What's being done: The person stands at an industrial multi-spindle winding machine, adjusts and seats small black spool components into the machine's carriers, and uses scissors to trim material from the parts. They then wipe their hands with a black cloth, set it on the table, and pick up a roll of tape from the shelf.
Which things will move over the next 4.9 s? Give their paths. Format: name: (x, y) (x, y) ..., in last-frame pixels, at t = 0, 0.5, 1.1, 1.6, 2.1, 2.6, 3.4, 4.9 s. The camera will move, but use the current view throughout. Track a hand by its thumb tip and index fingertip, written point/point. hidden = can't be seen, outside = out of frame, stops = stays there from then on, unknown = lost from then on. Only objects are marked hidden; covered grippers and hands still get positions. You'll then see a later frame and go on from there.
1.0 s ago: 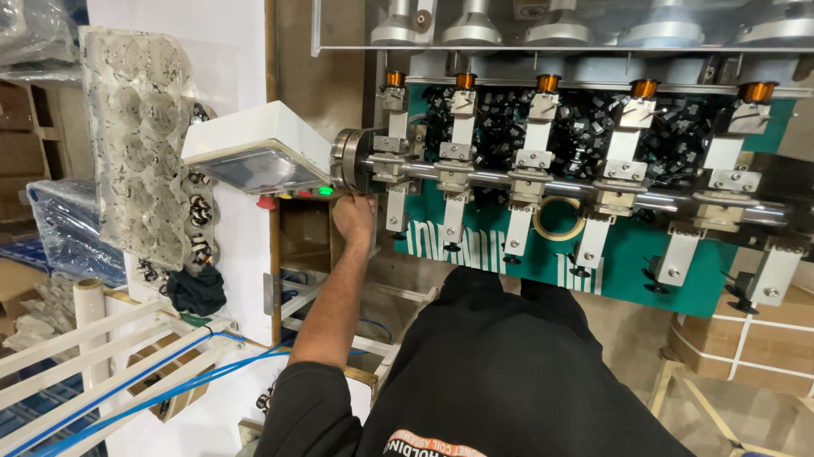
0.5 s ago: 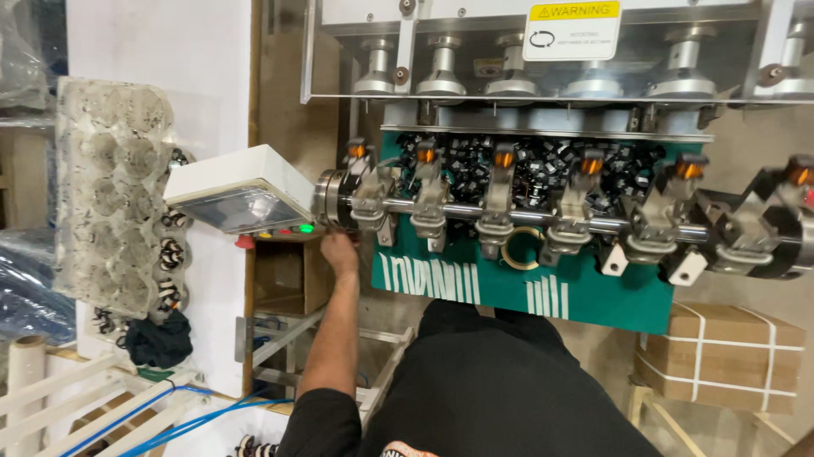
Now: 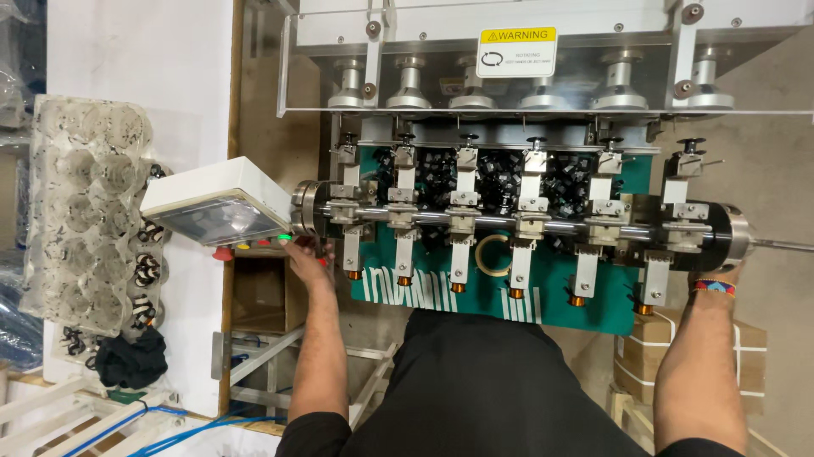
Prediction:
roll of cream masking tape: (495, 255) (495, 255) (499, 255) (474, 334) (504, 334) (507, 332) (492, 331) (480, 340)
left hand: (274, 233)/(305, 232) (372, 280)/(385, 288) (439, 302)/(436, 293) (467, 332)/(465, 318) (513, 311)/(505, 300) (516, 278)/(515, 272) (497, 303)/(492, 289) (481, 329)/(476, 302)
right hand: (707, 198)/(704, 198) (565, 279)/(562, 267) (500, 271)/(497, 258) (473, 360)/(474, 347) (502, 330)/(491, 339) (505, 310)/(491, 324) (490, 328)/(476, 335) (462, 330)/(465, 322)

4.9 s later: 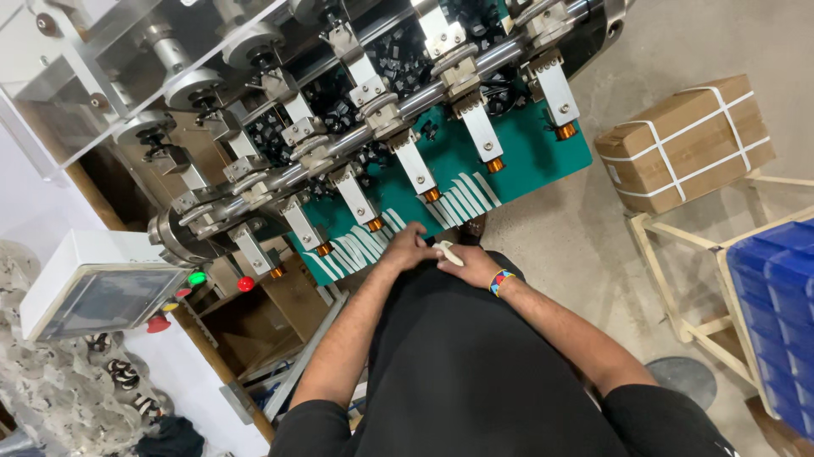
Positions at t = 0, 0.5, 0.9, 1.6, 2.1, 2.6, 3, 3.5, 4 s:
roll of cream masking tape: (450, 255) (448, 238) (444, 261) (444, 240) (436, 253) (441, 246) (525, 250) (533, 252) (490, 222)
left hand: (447, 243)/(430, 221) (427, 200)/(414, 190) (441, 249)/(424, 235) (422, 215)/(396, 190) (417, 215)/(402, 212) (409, 219)/(395, 207) (444, 222)/(440, 210) (451, 267)/(446, 264) (344, 312)/(325, 296)
right hand: (424, 257)/(428, 247) (434, 222)/(433, 241) (419, 264)/(424, 253) (428, 242)/(441, 248) (427, 243)/(422, 261) (425, 237)/(440, 250) (512, 243)/(515, 259) (518, 250)/(528, 263) (474, 245)/(477, 234)

